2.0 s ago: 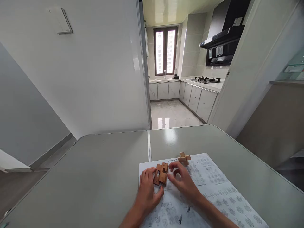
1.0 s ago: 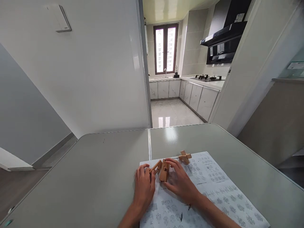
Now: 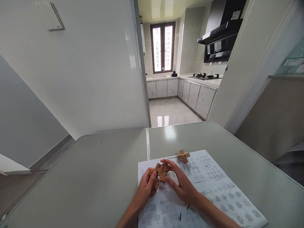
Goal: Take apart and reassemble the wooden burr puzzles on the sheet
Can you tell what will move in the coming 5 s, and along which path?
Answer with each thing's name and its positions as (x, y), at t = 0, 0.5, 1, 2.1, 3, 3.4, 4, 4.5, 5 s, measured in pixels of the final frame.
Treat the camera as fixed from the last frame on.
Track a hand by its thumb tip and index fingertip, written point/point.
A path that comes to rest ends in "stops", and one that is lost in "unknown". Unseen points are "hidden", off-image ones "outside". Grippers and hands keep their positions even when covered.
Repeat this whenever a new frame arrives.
brown wooden piece with side notch: (155, 175) (151, 169) (152, 170) (155, 171) (153, 168) (153, 168) (154, 170) stops
brown slotted wooden piece: (159, 170) (162, 166) (163, 170) (165, 169) (177, 167) (174, 171) (171, 177) (174, 173) hidden
left hand: (157, 171)/(158, 177) (151, 166)/(153, 173) (151, 166)/(153, 175) (153, 168)/(156, 171) stops
right hand: (167, 177)/(163, 162) (172, 163)/(169, 166) (172, 164)/(167, 167) (167, 168)/(165, 173) (168, 166)/(174, 170) (169, 171)/(165, 174) (169, 176)/(159, 172) (168, 174)/(166, 169) (168, 175)/(167, 167)

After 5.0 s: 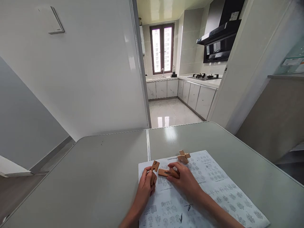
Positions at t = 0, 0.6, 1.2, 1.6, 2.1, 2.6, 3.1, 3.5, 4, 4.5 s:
brown wooden piece with side notch: (154, 172) (154, 171) (154, 171) (154, 172) (154, 170) (161, 170) (162, 172) (160, 173) (156, 177) hidden
brown slotted wooden piece: hidden hidden hidden hidden hidden (177, 168) (178, 168) (175, 171) (174, 175) (169, 184)
brown slotted wooden piece: (165, 173) (166, 173) (166, 173) (166, 173) (163, 171) (167, 168) (167, 168) (165, 174) (161, 177) (160, 190)
left hand: (153, 168)/(156, 171) (152, 169)/(156, 171) (150, 169)/(155, 171) (150, 169)/(155, 171) (151, 169)/(156, 168) (157, 173)/(160, 169) (158, 175)/(161, 169) (156, 173)/(158, 167) (155, 171)/(161, 178) (158, 174)/(162, 177)
right hand: (168, 176)/(167, 168) (169, 175)/(168, 167) (169, 176)/(167, 168) (169, 175)/(168, 170) (167, 172)/(173, 180) (171, 166)/(166, 167) (172, 166)/(165, 163) (168, 173)/(163, 173) (165, 179)/(166, 182) (161, 187)/(165, 190)

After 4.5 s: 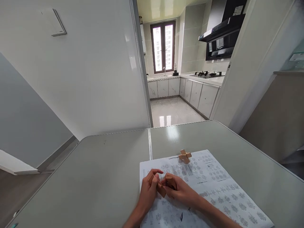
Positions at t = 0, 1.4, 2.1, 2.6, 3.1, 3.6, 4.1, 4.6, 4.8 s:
brown wooden piece with side notch: hidden (157, 182) (158, 181) (158, 182) (158, 180) (161, 175) (162, 166) stops
brown slotted wooden piece: (171, 183) (172, 178) (172, 178) (173, 179) (172, 181) (175, 174) (178, 173) (177, 175) (178, 173)
brown slotted wooden piece: (161, 189) (161, 184) (162, 185) (162, 185) (162, 186) (161, 173) (162, 168) stops
left hand: (159, 173)/(164, 176) (152, 169)/(161, 179) (156, 171)/(159, 180) (155, 171)/(159, 181) (154, 169)/(160, 181) (153, 169)/(162, 179) (162, 172)/(162, 182) stops
right hand: (163, 186)/(167, 189) (164, 184)/(163, 182) (164, 184)/(167, 185) (165, 184)/(168, 186) (164, 183)/(165, 183) (169, 174)/(167, 175) (169, 171)/(168, 171) (171, 174)/(169, 175) (170, 175)/(167, 176)

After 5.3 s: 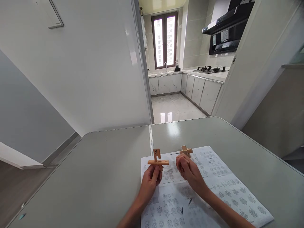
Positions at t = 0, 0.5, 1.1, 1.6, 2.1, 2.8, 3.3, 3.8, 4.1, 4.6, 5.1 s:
brown wooden piece with side notch: (157, 159) (155, 158) (157, 158) (157, 158) (158, 159) (163, 162) (164, 166) (167, 166) (168, 168) (161, 164) (172, 153)
brown slotted wooden piece: (181, 162) (173, 165) (168, 158) (166, 158) (165, 165) (165, 168) (165, 171) (165, 173) (165, 173) (166, 164) (175, 153)
brown slotted wooden piece: (159, 163) (156, 161) (158, 162) (157, 162) (154, 163) (162, 168) (167, 171) (170, 173) (171, 171) (162, 167) (173, 153)
left hand: (160, 166)/(161, 173) (157, 163)/(160, 170) (158, 165)/(160, 173) (158, 165)/(159, 173) (159, 166)/(160, 172) (164, 173)/(167, 179) (166, 175)/(165, 183) (168, 178)/(166, 188) (169, 179)/(168, 189) (158, 168)/(157, 183) (158, 166)/(156, 176)
right hand: (181, 158)/(179, 168) (179, 157)/(173, 158) (176, 161)/(171, 158) (174, 163)/(169, 161) (172, 164)/(169, 163) (171, 166)/(169, 166) (171, 167)/(168, 168) (171, 167)/(169, 166) (173, 165)/(170, 164) (169, 170)/(165, 172) (176, 157)/(172, 159)

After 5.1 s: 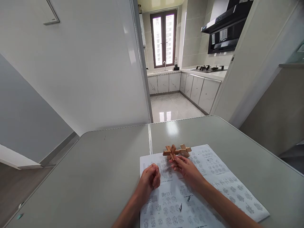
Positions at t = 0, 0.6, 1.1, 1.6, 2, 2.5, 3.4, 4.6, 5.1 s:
right hand: (175, 155)/(171, 158) (176, 153)/(174, 155) (169, 163)/(169, 168) stops

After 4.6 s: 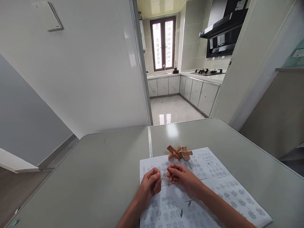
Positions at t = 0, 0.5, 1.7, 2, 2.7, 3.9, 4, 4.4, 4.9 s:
light wooden burr puzzle: (187, 153) (187, 153) (187, 153) (187, 153) (187, 153) (193, 149) (194, 149) (200, 142) (165, 166)
left hand: (160, 173)/(158, 179) (160, 172)/(157, 179) (160, 173)/(157, 179) (160, 173)/(157, 179) (161, 173)/(157, 179) (161, 174)/(157, 180) (160, 174)/(157, 180) (160, 174)/(156, 180) (158, 171)/(161, 167)
right hand: (168, 167)/(169, 172) (168, 167)/(169, 172) (178, 157)/(180, 166) (183, 153)/(183, 159) (171, 165)/(171, 148) (190, 151)/(192, 146) (189, 152)/(192, 147) (192, 149)/(195, 146) (169, 177)/(169, 180)

